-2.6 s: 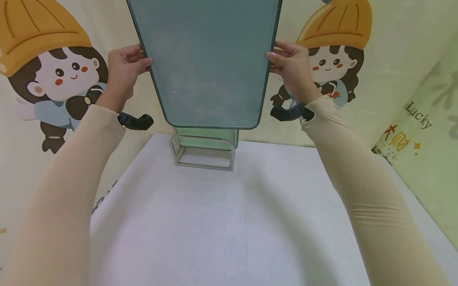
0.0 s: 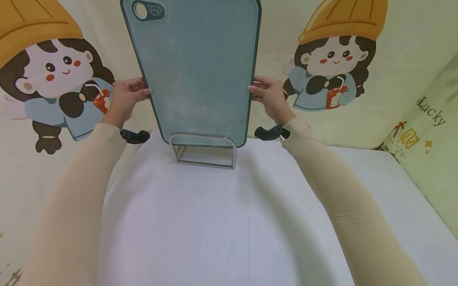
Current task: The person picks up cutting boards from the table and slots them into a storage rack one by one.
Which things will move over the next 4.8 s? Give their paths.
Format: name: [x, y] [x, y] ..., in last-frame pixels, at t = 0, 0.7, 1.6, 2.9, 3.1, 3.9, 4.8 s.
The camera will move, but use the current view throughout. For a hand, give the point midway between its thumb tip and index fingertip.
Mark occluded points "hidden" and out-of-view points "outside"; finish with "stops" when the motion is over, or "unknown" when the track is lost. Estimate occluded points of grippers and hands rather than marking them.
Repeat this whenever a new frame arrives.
large blue-gray cutting board: [198, 75] [199, 81] [200, 84] stops
left hand: [148, 81] [150, 84] [153, 88] stops
right hand: [248, 79] [247, 85] [246, 88] stops

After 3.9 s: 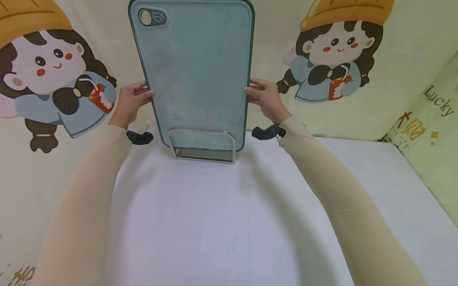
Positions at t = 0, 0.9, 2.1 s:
left hand: [150, 84] [150, 84] [164, 84]
right hand: [245, 82] [244, 81] [260, 78]

